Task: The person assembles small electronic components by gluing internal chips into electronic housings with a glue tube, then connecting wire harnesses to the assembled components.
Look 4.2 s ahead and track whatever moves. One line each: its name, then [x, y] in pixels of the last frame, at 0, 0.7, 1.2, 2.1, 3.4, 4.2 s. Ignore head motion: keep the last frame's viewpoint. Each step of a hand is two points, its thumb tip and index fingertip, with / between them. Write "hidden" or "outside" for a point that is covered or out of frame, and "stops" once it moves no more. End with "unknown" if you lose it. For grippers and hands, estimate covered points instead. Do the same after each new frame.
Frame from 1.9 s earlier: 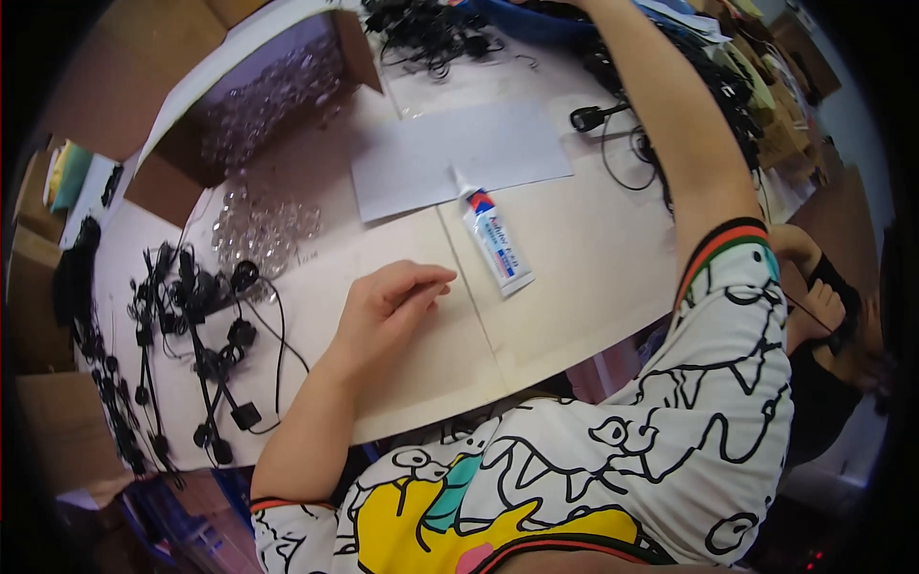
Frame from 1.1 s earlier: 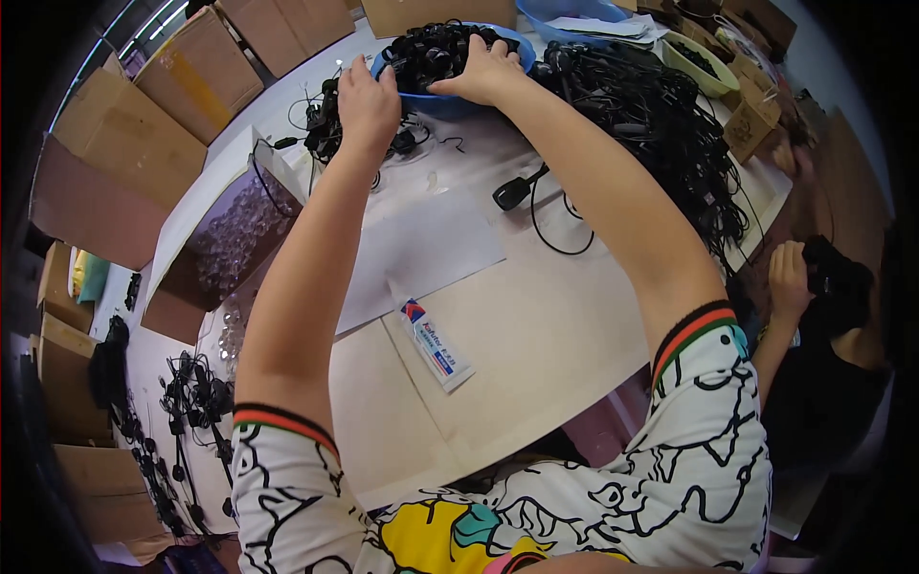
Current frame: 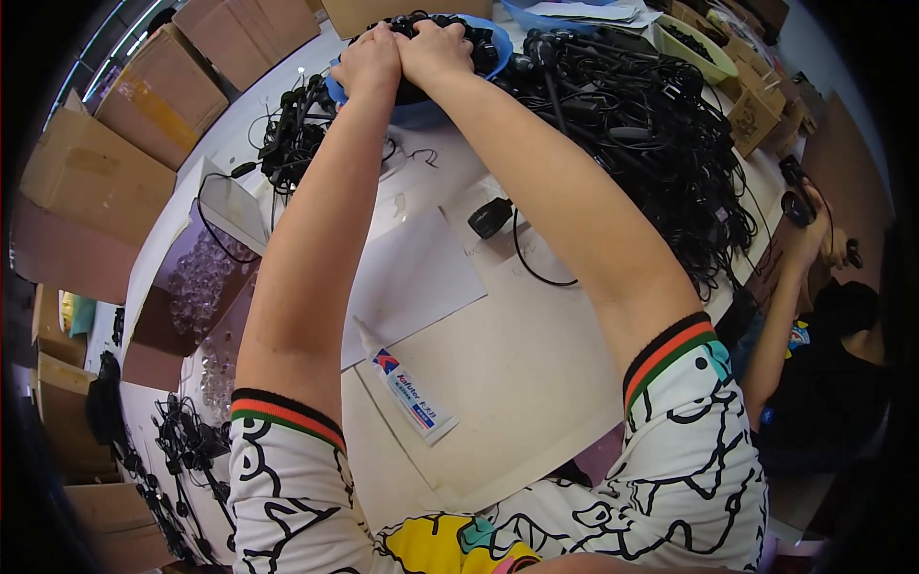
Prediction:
white glue tube: [409, 395] [409, 395] [409, 395] hidden [369, 386] [411, 357]
bunch of black plastic rings: [406, 29] [410, 30] [349, 110] [266, 287] [301, 293] [301, 293]
left hand: [379, 26]/[383, 34] [384, 14]/[393, 14] [342, 39]/[340, 47] [246, 280]/[260, 267] [247, 281]/[249, 250] [237, 303]/[241, 272]
right hand: [392, 38]/[424, 31] [398, 9]/[414, 12] [358, 32]/[353, 25] [253, 285]/[271, 260] [364, 344]/[378, 295] [414, 307]/[414, 295]

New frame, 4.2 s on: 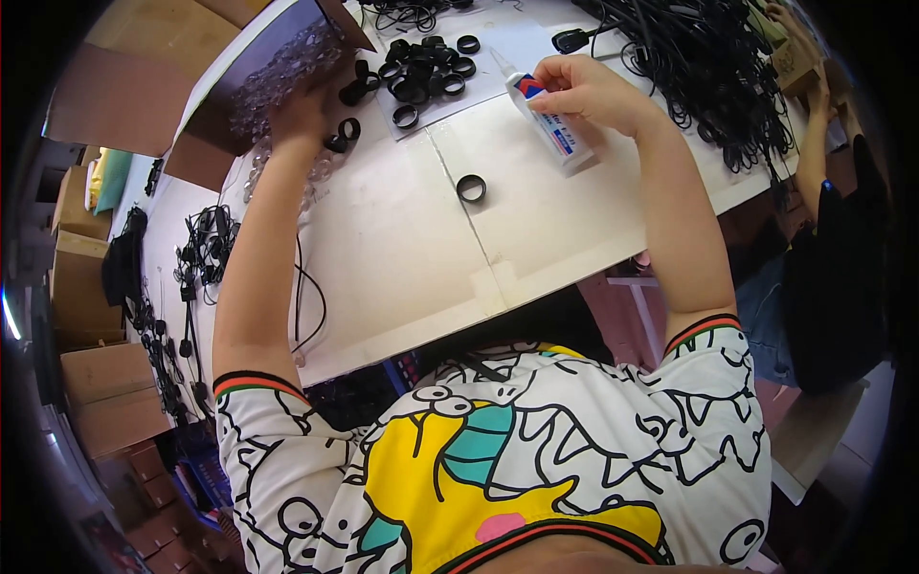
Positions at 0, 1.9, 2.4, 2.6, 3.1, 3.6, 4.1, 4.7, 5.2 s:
white glue tube: [549, 122] hidden [563, 102] stops
bunch of black plastic rings: [419, 72] [443, 75] [400, 82] stops
black gooseneck lamp housing: hidden hidden hidden hidden hidden [157, 342] [237, 345] [311, 379] [326, 365]
black plastic ring: [471, 188] [471, 188] [429, 117] [382, 125] hidden hidden hidden hidden hidden
left hand: [315, 111]/[328, 82] [437, 77]/[440, 68] [276, 216]/[281, 197] [165, 314]/[161, 298] [190, 331]/[180, 329] [170, 338]/[172, 338] [206, 422]/[197, 406] [286, 415]/[307, 354] [299, 431]/[296, 364]
right hand: [537, 108]/[537, 100] [504, 146]/[494, 120] [432, 130]/[423, 104] [372, 153]/[362, 117] [340, 249]/[327, 245] [342, 240]/[331, 239] [285, 376]/[215, 346] [472, 373]/[482, 375] [475, 361]/[474, 348]

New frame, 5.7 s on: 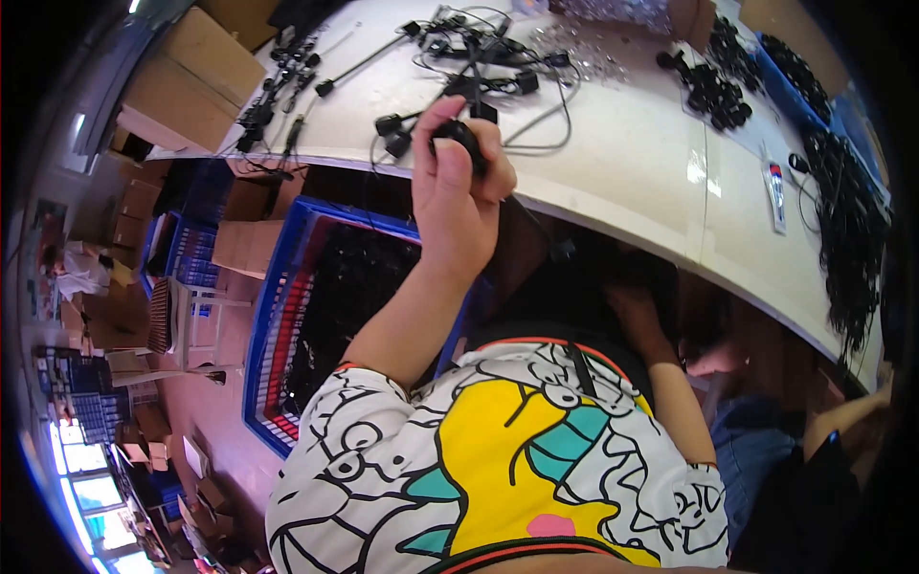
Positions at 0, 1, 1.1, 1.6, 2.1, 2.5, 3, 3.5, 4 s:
black gooseneck lamp housing: [455, 145] hidden hidden [641, 325] [651, 320] [652, 321] [653, 323] hidden hidden
round white LED chip on wire: hidden [607, 247] [602, 251] [604, 267] [605, 275] [604, 282] [605, 284] [623, 251] [624, 270]
left hand: [444, 152]/[461, 105] [585, 255]/[593, 239] [587, 237]/[593, 233] [594, 261]/[593, 261] [596, 272]/[592, 269] [596, 278]/[589, 277] [598, 282]/[593, 280] [612, 258]/[617, 259] [618, 270]/[615, 271]
right hand: [610, 300]/[607, 290] [617, 280]/[618, 273] [615, 284]/[617, 277] [622, 278]/[613, 287] [621, 278]/[613, 288] [620, 286]/[616, 293] [622, 284]/[617, 291] [640, 270]/[642, 259] [638, 274]/[636, 260]

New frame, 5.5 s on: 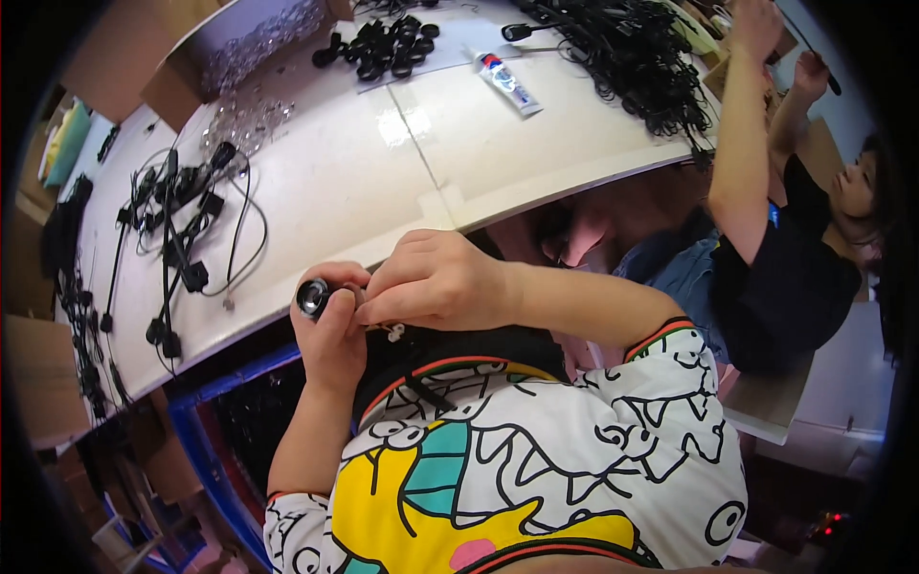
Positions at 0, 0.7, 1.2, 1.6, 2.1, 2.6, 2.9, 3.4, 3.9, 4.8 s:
white glue tube: [505, 82] [378, 252] [343, 348] [349, 350] [355, 347] [385, 330] [393, 344] [389, 353] [398, 348] hidden
black gooseneck lamp housing: [316, 297] [310, 282] [307, 338] [313, 335] [313, 334] [298, 336] [308, 343] [314, 349] [317, 335] [303, 282]
round white LED chip on wire: [393, 331] hidden hidden hidden hidden hidden hidden hidden hidden [304, 179]
left hand: [339, 292]/[341, 276] [350, 274]/[341, 259] [343, 330]/[335, 312] [348, 331]/[340, 318] [350, 332]/[340, 321] [344, 345]/[332, 318] [349, 350]/[340, 327] [353, 355]/[341, 330] [353, 343]/[346, 320] [325, 303]/[312, 235]
right hand: [393, 304]/[375, 306] [375, 209]/[381, 203] [338, 328]/[352, 315] [342, 326]/[362, 322] [343, 326]/[360, 321] [356, 292]/[366, 319] [342, 306]/[369, 337] [334, 334]/[357, 356] [332, 351]/[369, 354] [426, 107]/[444, 104]

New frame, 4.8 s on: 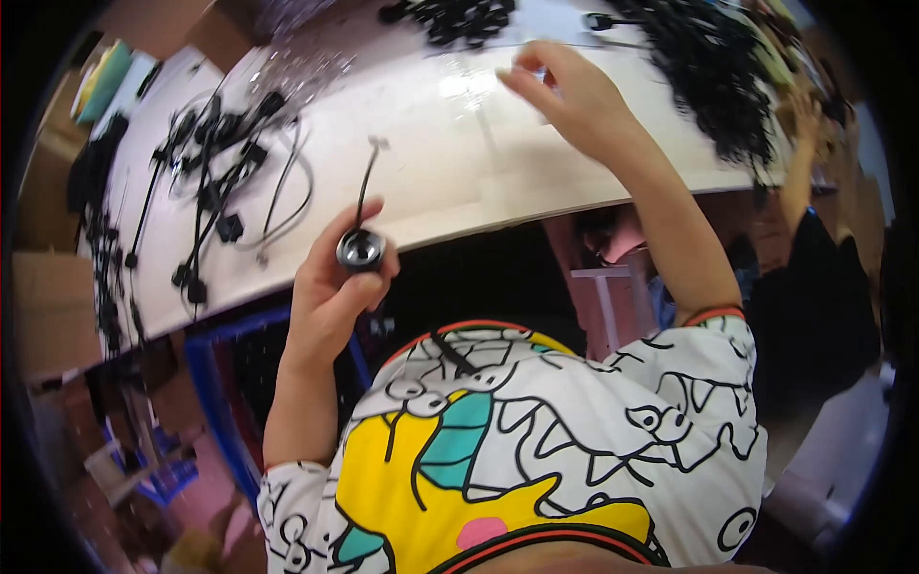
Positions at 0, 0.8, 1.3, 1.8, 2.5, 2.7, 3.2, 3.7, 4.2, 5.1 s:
black gooseneck lamp housing: [360, 251] [338, 214] [352, 232] [315, 269] [383, 283] [391, 295] [401, 296] [408, 306] [427, 272] [260, 251]
round white LED chip on wire: [378, 143] [332, 198] [380, 229] [347, 255] [385, 280] [393, 293] [401, 296] [410, 304] [428, 273] hidden
left hand: [382, 278]/[377, 202] [366, 238]/[345, 162] [389, 264]/[344, 187] [363, 281]/[335, 238] [371, 286]/[407, 258] [384, 296]/[413, 272] [377, 286]/[429, 268] [407, 308]/[434, 291] [429, 303]/[449, 244] [240, 280]/[268, 216]
right hand: [517, 92]/[532, 90] [429, 288]/[434, 289] [419, 305]/[414, 296] [428, 304]/[416, 284] [479, 268]/[453, 258] [480, 273]/[456, 264] [478, 275]/[461, 265] [481, 279]/[466, 273] [472, 276]/[459, 271] [343, 93]/[346, 87]

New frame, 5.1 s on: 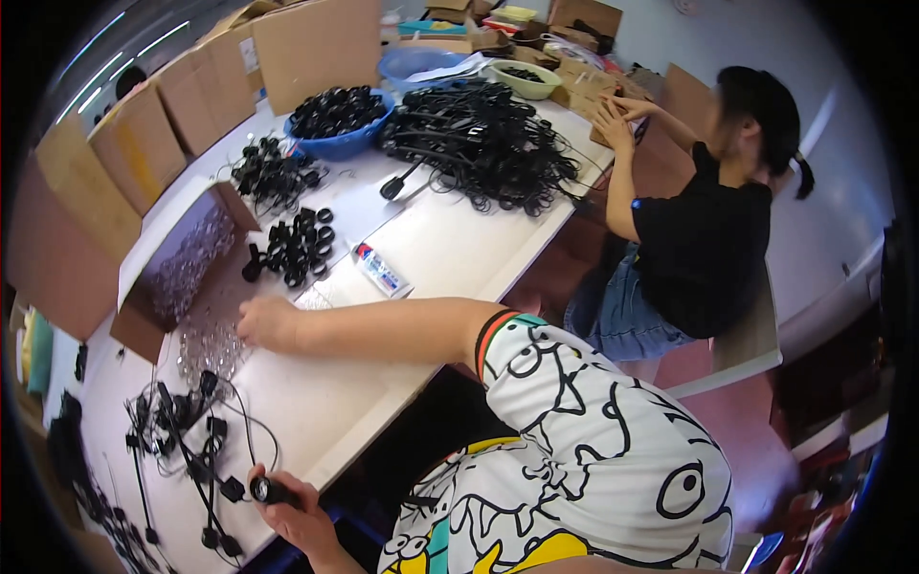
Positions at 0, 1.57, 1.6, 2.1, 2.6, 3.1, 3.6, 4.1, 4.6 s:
black gooseneck lamp housing: [267, 489] [315, 459] [313, 458] [296, 467] [292, 466] [323, 454] [338, 446] [354, 448] [337, 449]
clear plastic lens: [241, 327] [313, 456] [311, 455] [295, 464] [288, 462] [322, 451] hidden hidden hidden
black plastic ring: hidden hidden hidden [323, 225] [293, 327] [304, 358] [329, 445] [352, 439] [343, 447]
left hand: [267, 512]/[256, 464] [331, 471]/[324, 448] [329, 471]/[322, 448] [308, 482]/[313, 459] [301, 480]/[312, 455] [332, 467]/[334, 450] [353, 459]/[350, 444] [373, 461]/[364, 445] [350, 460]/[342, 446]
right hand: [250, 347]/[249, 341] [312, 393]/[286, 378] [309, 350]/[289, 336] [333, 236]/[333, 237] [301, 328]/[304, 323] [317, 373]/[299, 357] [348, 448]/[315, 439] [368, 453]/[344, 422] [329, 462]/[342, 427]

